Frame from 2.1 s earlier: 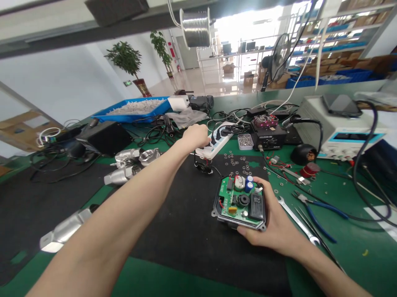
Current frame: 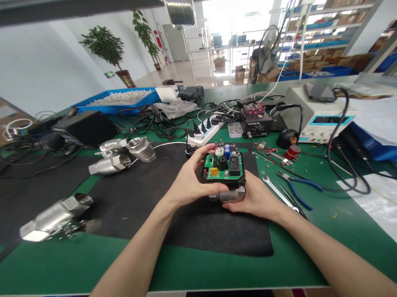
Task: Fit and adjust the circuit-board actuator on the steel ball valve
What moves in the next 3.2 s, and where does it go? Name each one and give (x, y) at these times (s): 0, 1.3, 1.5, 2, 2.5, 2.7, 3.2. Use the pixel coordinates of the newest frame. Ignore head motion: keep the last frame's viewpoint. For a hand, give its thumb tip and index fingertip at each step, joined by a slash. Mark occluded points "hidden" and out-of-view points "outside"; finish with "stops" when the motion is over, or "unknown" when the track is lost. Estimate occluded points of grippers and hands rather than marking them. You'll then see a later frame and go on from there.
left hand: (225, 190)/(216, 146) (224, 196)/(217, 155) (224, 202)/(217, 157) (222, 200)/(216, 155) (223, 201)/(215, 156) (223, 195)/(215, 151) (225, 193)/(213, 150)

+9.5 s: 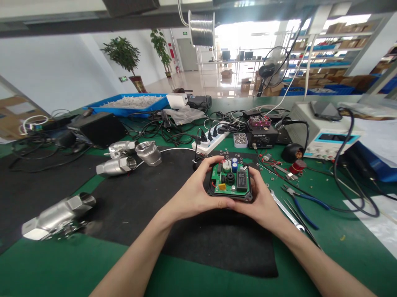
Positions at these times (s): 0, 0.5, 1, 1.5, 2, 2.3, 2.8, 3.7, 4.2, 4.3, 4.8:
circuit-board actuator with steel ball valve: (230, 182) (231, 183) (232, 180) (231, 178) (231, 179) (231, 180) (216, 196) (220, 197) stops
left hand: (233, 206)/(225, 159) (188, 151)/(192, 146) (217, 181)/(213, 150) (230, 190)/(220, 155) (230, 185)/(224, 156) (230, 188)/(223, 158) (208, 196)/(207, 168) (213, 191)/(208, 170) (211, 190)/(206, 172) (211, 190)/(207, 171) (214, 188)/(207, 170)
right hand: (229, 205)/(241, 167) (228, 204)/(241, 166) (230, 204)/(242, 165) (228, 206)/(239, 168) (228, 205)/(232, 181) (230, 207)/(235, 181) (217, 237)/(224, 203) (236, 218)/(230, 198) (229, 191)/(223, 185) (232, 183)/(226, 176) (225, 197)/(220, 185)

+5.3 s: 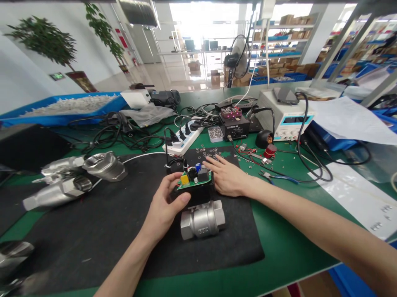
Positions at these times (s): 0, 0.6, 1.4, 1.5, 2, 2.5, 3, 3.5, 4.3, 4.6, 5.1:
circuit-board actuator with steel ball valve: (198, 201) (205, 195) (209, 190) (209, 189) stops
left hand: (189, 192)/(182, 176) (198, 170)/(195, 168) (186, 179)/(187, 172) (189, 181)/(190, 171) (190, 175)/(192, 168) (200, 184)/(192, 169) (200, 183)/(193, 168) (200, 182)/(193, 168) (179, 174)/(174, 166) stops
right hand: (210, 184)/(202, 174) (211, 227)/(212, 197) (223, 214)/(215, 191) (225, 211)/(216, 188) (222, 214)/(216, 185) (221, 220)/(218, 164) (222, 218)/(216, 164) (222, 219)/(216, 164) (242, 181)/(245, 180) (248, 171)/(250, 170) (248, 173)/(250, 173)

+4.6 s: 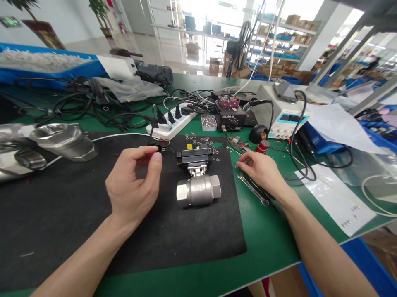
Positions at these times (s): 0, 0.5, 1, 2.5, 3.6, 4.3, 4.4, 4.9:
left hand: (161, 159)/(155, 149) (160, 160)/(156, 151) (158, 166)/(158, 157) (177, 175)/(181, 175) (188, 175)/(184, 175) (188, 176)/(193, 174) (185, 177)/(193, 174) (176, 177)/(192, 172)
right hand: (239, 164)/(241, 164) (238, 166)/(240, 167) (219, 161)/(217, 159) (204, 174)/(204, 174) (208, 172)/(202, 173) (210, 170)/(202, 171) stops

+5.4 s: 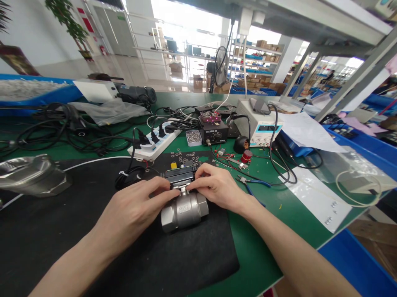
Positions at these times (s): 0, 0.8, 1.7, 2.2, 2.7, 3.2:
left hand: (164, 199)/(177, 193) (167, 197)/(179, 192) (151, 186)/(157, 175) (148, 186)/(156, 176) (172, 205)/(177, 201) (166, 202)/(173, 200)
right hand: (197, 186)/(187, 188) (198, 185)/(187, 189) (228, 174)/(226, 172) (230, 181)/(227, 182) (175, 202)/(177, 196) (182, 195)/(185, 195)

